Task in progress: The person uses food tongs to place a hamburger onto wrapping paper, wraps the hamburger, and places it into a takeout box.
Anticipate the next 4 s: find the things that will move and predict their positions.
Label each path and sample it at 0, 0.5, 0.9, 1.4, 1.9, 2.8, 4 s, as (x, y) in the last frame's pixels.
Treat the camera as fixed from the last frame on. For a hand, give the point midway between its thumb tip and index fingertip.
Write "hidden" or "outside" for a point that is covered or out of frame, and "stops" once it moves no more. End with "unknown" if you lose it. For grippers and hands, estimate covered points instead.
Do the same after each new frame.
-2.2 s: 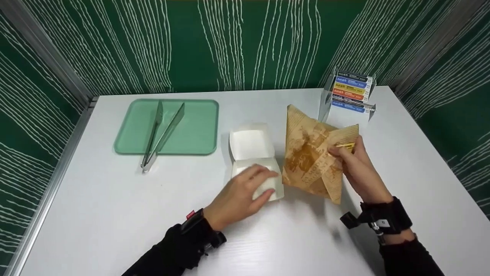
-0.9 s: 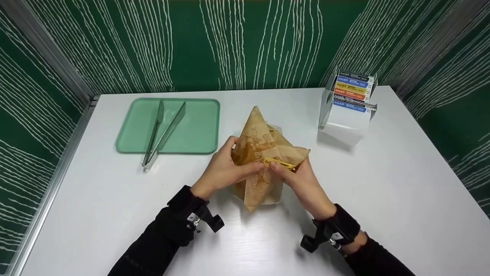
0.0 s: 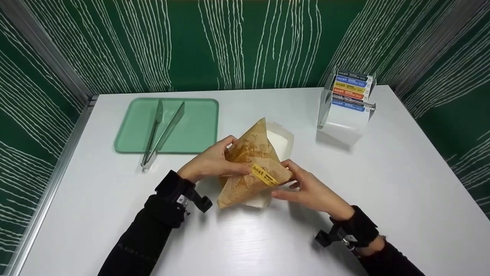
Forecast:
hamburger wrapped in brown paper: (252, 164) (251, 166) (250, 166) (250, 180) (250, 183) stops
white and red clamshell takeout box: (263, 164) (259, 164) (258, 162) (250, 161) (250, 162) stops
left hand: (256, 160) (258, 162) (256, 161) (257, 174) (262, 172) (268, 184) (267, 185)
right hand: (283, 181) (283, 179) (284, 179) (284, 178) (286, 174) (286, 162) (277, 158)

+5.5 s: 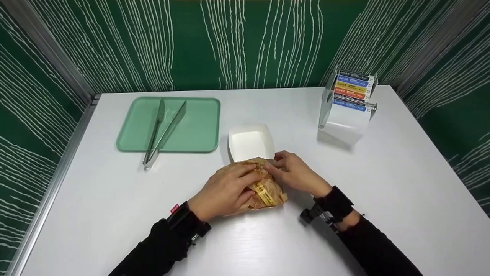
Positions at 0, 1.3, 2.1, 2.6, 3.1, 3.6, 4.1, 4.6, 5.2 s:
left hand: (268, 184) (270, 182) (270, 184) (267, 183) (269, 182) (267, 177) (254, 179) (231, 211) (248, 196)
right hand: (276, 166) (295, 194) (288, 195) (282, 177) (272, 174) (268, 178) (265, 181) stops

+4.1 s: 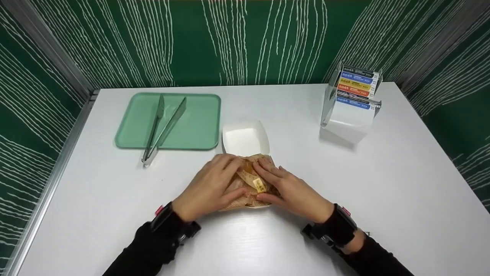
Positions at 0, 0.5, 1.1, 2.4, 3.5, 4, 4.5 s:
left hand: (255, 178) (231, 210) (249, 195) (250, 198) (232, 160) (245, 171) (244, 172)

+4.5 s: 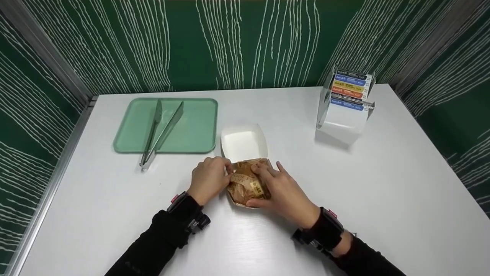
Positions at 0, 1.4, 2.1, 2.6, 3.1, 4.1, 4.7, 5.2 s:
white and red clamshell takeout box: (247, 163) (246, 165) (247, 162) (247, 160) (247, 160) (247, 164) (250, 178) (250, 179)
left hand: (241, 175) (243, 187) (243, 174) (241, 166) (230, 143) (232, 132) (248, 183) (252, 183)
right hand: (259, 184) (257, 182) (253, 178) (267, 162) (288, 146) (286, 141) (272, 160) (262, 181)

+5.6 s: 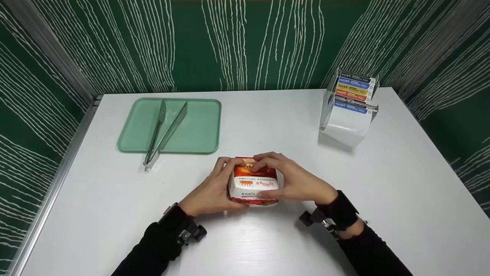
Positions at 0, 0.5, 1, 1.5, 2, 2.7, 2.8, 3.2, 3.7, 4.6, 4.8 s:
left hand: (257, 184) (258, 183) (258, 183) (258, 181) (258, 180) (260, 178) (259, 178) (257, 171) stops
right hand: (265, 183) (266, 183) (266, 187) (264, 186) (264, 182) (264, 182) (263, 182) (262, 173) (262, 165) stops

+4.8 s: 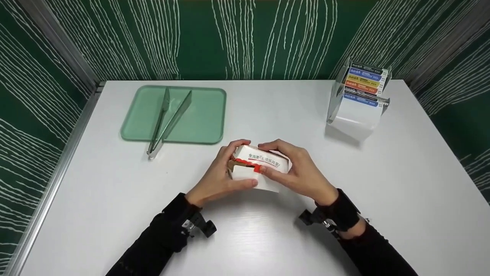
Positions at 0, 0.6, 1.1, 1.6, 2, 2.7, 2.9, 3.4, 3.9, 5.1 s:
white and red clamshell takeout box: (258, 167) (258, 167) (258, 167) (259, 170) (253, 158) (248, 158) (249, 159) (252, 158) stops
left hand: (264, 160) (263, 157) (263, 157) (265, 162) (256, 148) (252, 150) (255, 149) (258, 149) (263, 157) (260, 156)
right hand: (268, 159) (269, 160) (269, 165) (269, 169) (272, 149) (272, 149) (271, 150) (274, 147) (273, 149) (277, 152)

